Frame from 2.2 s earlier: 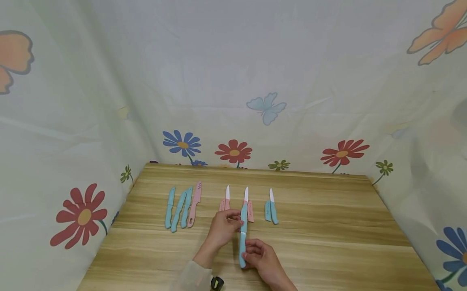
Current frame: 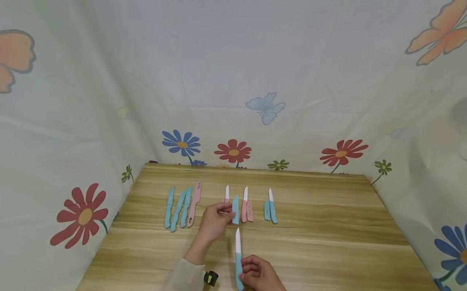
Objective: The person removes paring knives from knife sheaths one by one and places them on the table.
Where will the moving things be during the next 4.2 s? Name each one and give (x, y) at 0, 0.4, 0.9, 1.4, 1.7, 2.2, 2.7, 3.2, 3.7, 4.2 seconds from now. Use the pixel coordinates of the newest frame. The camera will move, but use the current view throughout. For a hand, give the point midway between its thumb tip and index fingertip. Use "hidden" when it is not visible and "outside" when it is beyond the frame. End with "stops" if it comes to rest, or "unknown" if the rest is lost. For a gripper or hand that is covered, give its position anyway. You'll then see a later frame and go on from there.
blue-handled paring knife with white blade: (239, 258) (239, 258) (240, 257) (241, 254) (239, 252) (230, 252) (226, 252) stops
small blue knife sheath: (236, 210) (235, 212) (229, 219) (225, 237) (221, 246) (216, 253) (217, 254) stops
left hand: (238, 208) (237, 209) (232, 217) (227, 234) (224, 243) (220, 249) stops
right hand: (242, 266) (242, 266) (243, 266) (244, 263) (242, 260) (234, 258) (230, 256) stops

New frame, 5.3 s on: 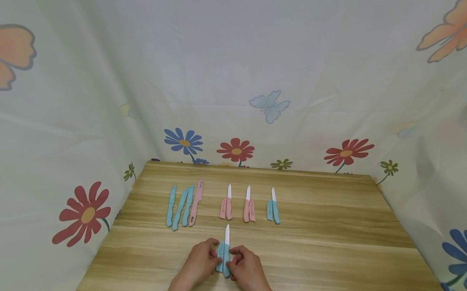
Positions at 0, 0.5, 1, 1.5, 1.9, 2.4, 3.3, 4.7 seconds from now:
left hand: (225, 248) (225, 249) (225, 248) (225, 248) (225, 248) (225, 249) (225, 248) (200, 214)
right hand: (231, 254) (232, 255) (232, 255) (232, 255) (232, 254) (232, 255) (232, 254) (212, 221)

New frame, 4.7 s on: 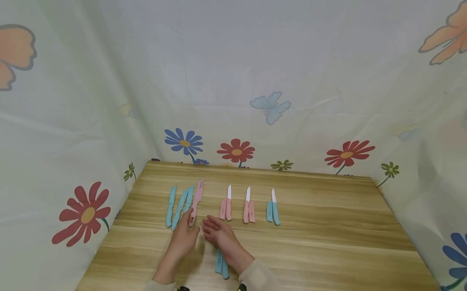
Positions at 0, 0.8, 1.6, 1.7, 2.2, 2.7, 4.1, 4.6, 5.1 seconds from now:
pink-handled knife with steel blade: (196, 206) (196, 206) (196, 211) (196, 211) (200, 211) (201, 213) (211, 220) (214, 221) (220, 225)
pink slotted knife sheath: (199, 192) (199, 192) (198, 197) (199, 197) (203, 196) (200, 196) (212, 201) (215, 201) (222, 204)
left hand: (200, 214) (201, 213) (200, 212) (199, 212) (200, 213) (205, 220) (214, 218) (217, 220) (224, 222)
right hand: (212, 222) (204, 222) (208, 224) (208, 224) (210, 223) (213, 220) (217, 226) (219, 227) (225, 230)

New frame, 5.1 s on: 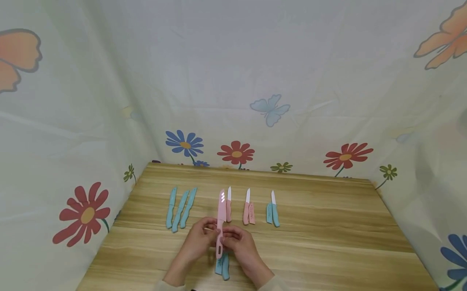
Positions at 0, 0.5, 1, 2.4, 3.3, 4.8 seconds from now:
pink-handled knife with steel blade: (220, 226) (225, 230) (232, 237) (247, 248) (250, 252) (252, 256)
pink slotted knife sheath: (222, 205) (227, 209) (234, 215) (249, 226) (252, 232) (254, 235)
left hand: (224, 223) (228, 225) (235, 232) (250, 254) (253, 259) (256, 260)
right hand: (225, 231) (230, 235) (237, 238) (253, 237) (256, 235) (257, 234)

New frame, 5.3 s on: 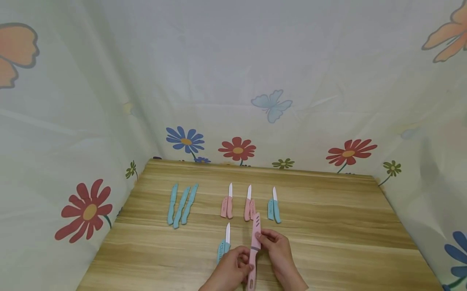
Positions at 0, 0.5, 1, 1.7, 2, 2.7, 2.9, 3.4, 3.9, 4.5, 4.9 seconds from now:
pink slotted knife sheath: (256, 230) (256, 229) (257, 226) (256, 223) (256, 221) (256, 216) (256, 215) (258, 212) (261, 208) (267, 208) (266, 209)
right hand: (259, 229) (259, 228) (259, 226) (259, 222) (260, 220) (261, 215) (261, 215) (261, 212) (265, 208) (270, 207) (269, 209)

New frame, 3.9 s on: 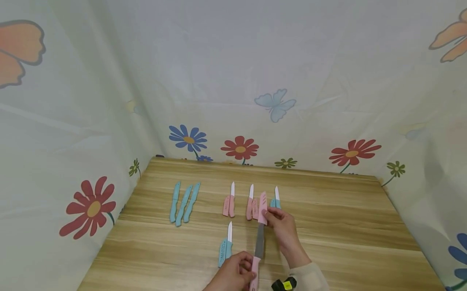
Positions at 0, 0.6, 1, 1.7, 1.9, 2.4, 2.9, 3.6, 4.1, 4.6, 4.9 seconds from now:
pink slotted knife sheath: (263, 208) (269, 207) (268, 209) (269, 216) (269, 221) (264, 238) (261, 251) (259, 256) (258, 259) stops
left hand: (260, 266) (259, 265) (258, 265) (258, 262) (257, 261) (255, 257) stops
right hand: (267, 208) (272, 207) (271, 209) (272, 216) (273, 220) (267, 236) (264, 245) (262, 250) stops

